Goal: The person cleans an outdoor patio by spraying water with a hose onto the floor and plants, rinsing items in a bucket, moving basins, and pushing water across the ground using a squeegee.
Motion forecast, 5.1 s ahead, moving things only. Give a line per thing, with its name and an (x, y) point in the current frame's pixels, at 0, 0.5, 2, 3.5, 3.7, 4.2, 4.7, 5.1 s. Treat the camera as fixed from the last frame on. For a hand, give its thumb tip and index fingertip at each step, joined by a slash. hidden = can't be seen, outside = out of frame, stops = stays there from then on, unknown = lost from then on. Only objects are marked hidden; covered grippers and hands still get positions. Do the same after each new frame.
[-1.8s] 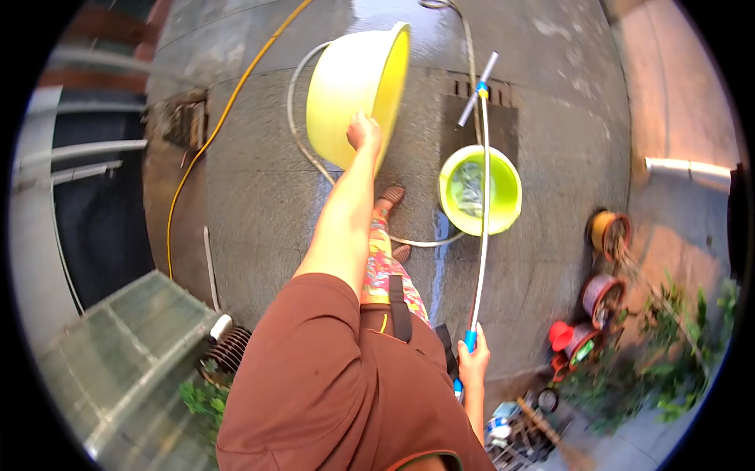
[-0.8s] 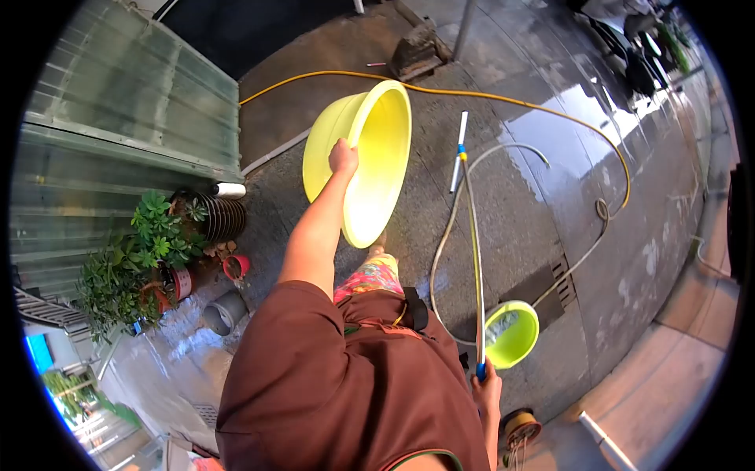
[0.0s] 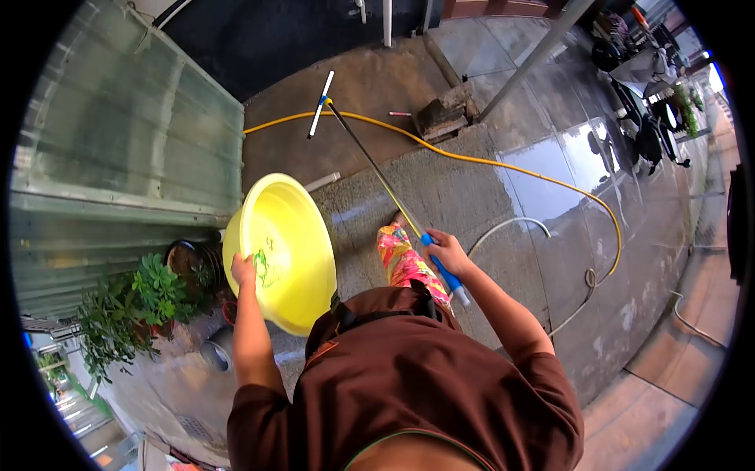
large yellow plastic basin: (281, 253) (271, 216) (339, 48) stops
long squeegee with blue grip: (383, 180) (406, 72) (389, 14) (425, 276) (431, 361) (413, 443) outside outside
left hand: (250, 255)/(244, 256) (230, 192)/(222, 197) (324, 12)/(324, 12) (395, 103)/(401, 97) (424, 132)/(433, 129) (526, 206)/(531, 204) (524, 313)/(528, 311) (533, 355)/(535, 350)
right hand: (426, 251)/(424, 232) (421, 109)/(418, 110) outside/(391, 9) (333, 381)/(364, 366) (332, 418)/(363, 418) (339, 452)/(351, 461) outside outside

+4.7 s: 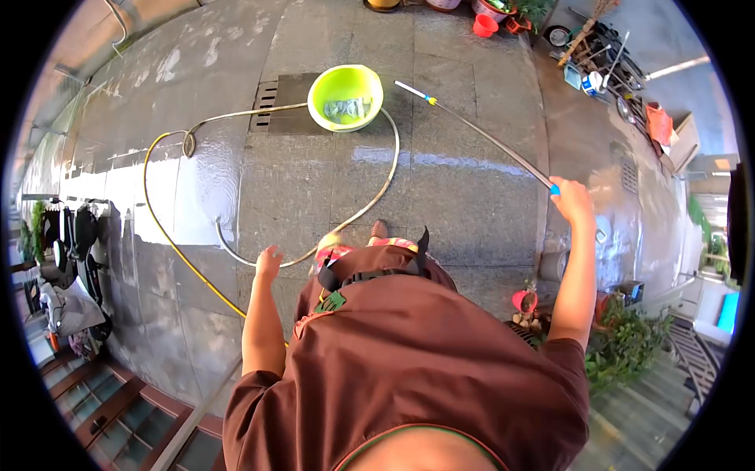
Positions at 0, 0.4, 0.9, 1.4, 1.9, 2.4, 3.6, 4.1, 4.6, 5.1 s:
green basin stack with a rag inside: (346, 98) (346, 98) (346, 98) (345, 99) (344, 98) (345, 90) (315, 239) (401, 335) (416, 396) (392, 426)
long squeegee with blue grip: (495, 141) (471, 70) (472, 59) (498, 83) (494, 71) (497, 70) (446, 23) (400, 152) (367, 327) (302, 414)
left hand: (281, 255)/(274, 247) (284, 176)/(278, 174) (317, 116)/(309, 120) (325, 118)/(313, 124) (322, 115)/(318, 121) (328, 105)/(326, 110) (328, 274)/(332, 280) (429, 352)/(430, 351) (443, 408)/(446, 403) (414, 445)/(415, 444)
right hand: (556, 205)/(554, 186) (533, 92)/(531, 82) (555, 34)/(555, 31) (573, 31)/(575, 27) (564, 17)/(565, 14) (571, 13)/(568, 10) outside (479, 50)/(472, 44) (400, 238)/(389, 243) (275, 390)/(274, 392)

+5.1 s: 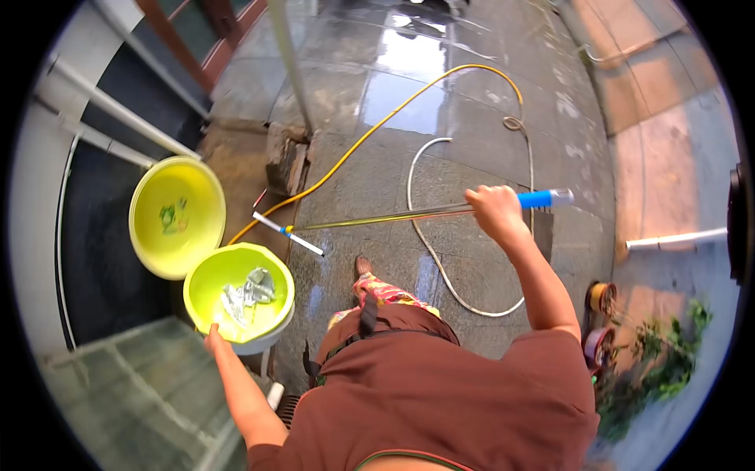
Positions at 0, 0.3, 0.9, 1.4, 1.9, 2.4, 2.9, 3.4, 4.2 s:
green basin stack with a rag inside: (239, 296) (210, 260) (189, 233) (184, 218) (196, 220) (189, 215) stops
long squeegee with blue grip: (407, 215) (345, 157) (267, 138) (222, 138) (234, 155) (206, 135) (276, 193) (390, 325) (462, 246)
left hand: (216, 323)/(214, 323) (180, 277)/(181, 280) (158, 227)/(154, 233) (163, 210)/(157, 211) (170, 212)/(165, 211) (167, 211)/(158, 206) (183, 206)/(178, 200) (252, 213)/(254, 201) (375, 157)/(376, 150)
right hand: (481, 206)/(477, 203) (400, 137)/(396, 132) (312, 82)/(303, 78) (224, 76)/(231, 69) (209, 81)/(215, 70) (200, 83)/(210, 73) (330, 193)/(338, 179) (429, 430)/(444, 423) (441, 326)/(452, 324)

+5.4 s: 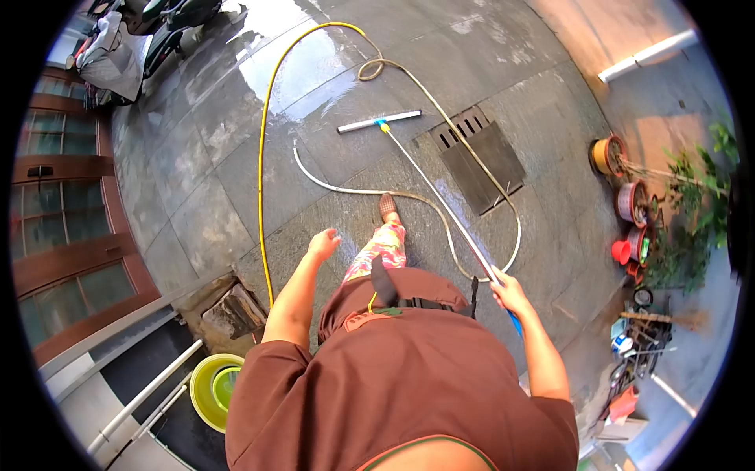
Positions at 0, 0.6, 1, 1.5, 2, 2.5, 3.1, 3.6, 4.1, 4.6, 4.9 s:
long squeegee with blue grip: (448, 208) (414, 127) (389, 74) (416, 21) (354, 3) (348, 21) outside outside outside outside outside
left hand: (340, 238)/(335, 229) (318, 183)/(312, 177) (323, 172)/(320, 172) (358, 89)/(353, 90) (330, 69)/(328, 75) (326, 51)/(333, 60) (342, 19)/(347, 20) outside outside outside outside
right hand: (491, 285)/(491, 266) (481, 179)/(476, 163) (444, 101)/(436, 90) (484, 31)/(471, 27) (403, 8)/(395, 5) outside outside outside outside outside outside

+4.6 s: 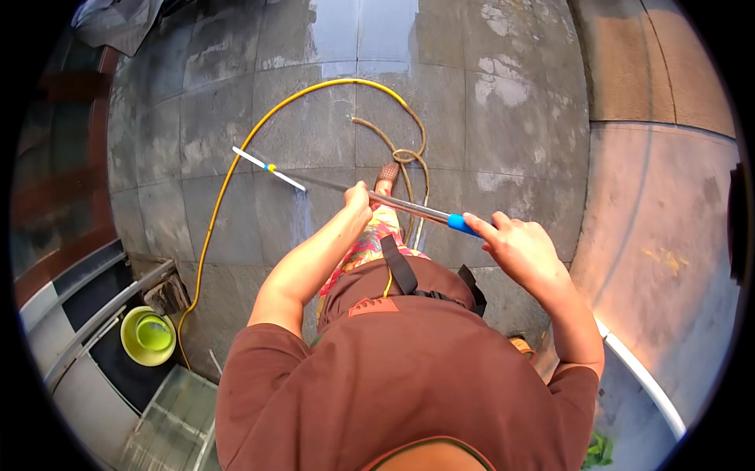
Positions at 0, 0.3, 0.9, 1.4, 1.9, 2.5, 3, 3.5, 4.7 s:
long squeegee with blue grip: (395, 203) (466, 162) (451, 115) (538, 198) (547, 364) (524, 333) (533, 227) (520, 110) (498, 45)
left hand: (365, 182)/(371, 187) (428, 147)/(432, 156) (441, 116)/(429, 113) (529, 211)/(515, 201) (523, 375)/(521, 373) (523, 329)/(521, 324) (544, 226)/(537, 230) (517, 105)/(511, 111) (500, 73)/(476, 62)
right hand: (493, 240)/(475, 220) (588, 204)/(570, 181) (514, 206)/(516, 175) (554, 302)/(563, 285) (526, 441)/(542, 426) (531, 357)/(530, 349) (520, 199)/(508, 199) (500, 98)/(494, 103) (580, 99)/(561, 80)

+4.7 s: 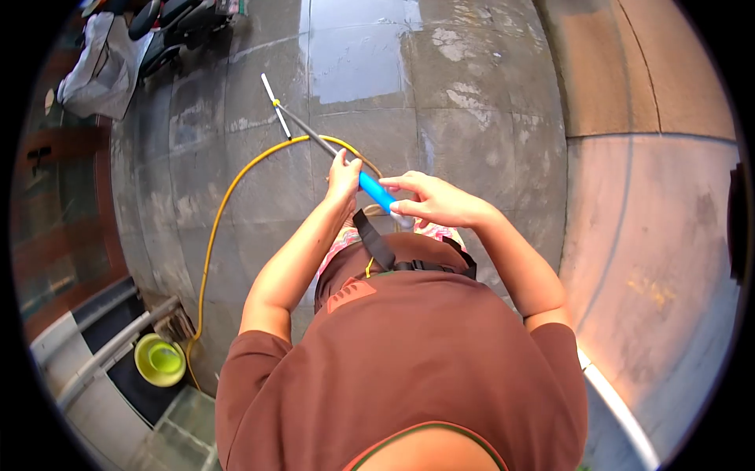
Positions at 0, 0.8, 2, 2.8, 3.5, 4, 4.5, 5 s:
long squeegee with blue grip: (330, 148) (502, 140) (453, 150) (441, 155) (431, 158) (426, 148) (432, 153) (468, 208)
long yellow and beige hose: (336, 141) (336, 141) (383, 190) (384, 190) (390, 222) (380, 218) (391, 258) (411, 276)
left hand: (360, 162)/(345, 150) (483, 147)/(461, 140) (379, 196)/(375, 207) (396, 228)/(411, 234) (420, 260)/(426, 258) (433, 265)/(435, 265) (453, 309)/(457, 316) (484, 304)/(476, 305)
right hand: (399, 206)/(386, 180) (550, 191)/(542, 170) (510, 203)/(512, 202) (502, 213)/(507, 211) (493, 219)/(497, 217) (502, 211)/(504, 209) (518, 197)/(518, 190) (547, 228)/(544, 217)

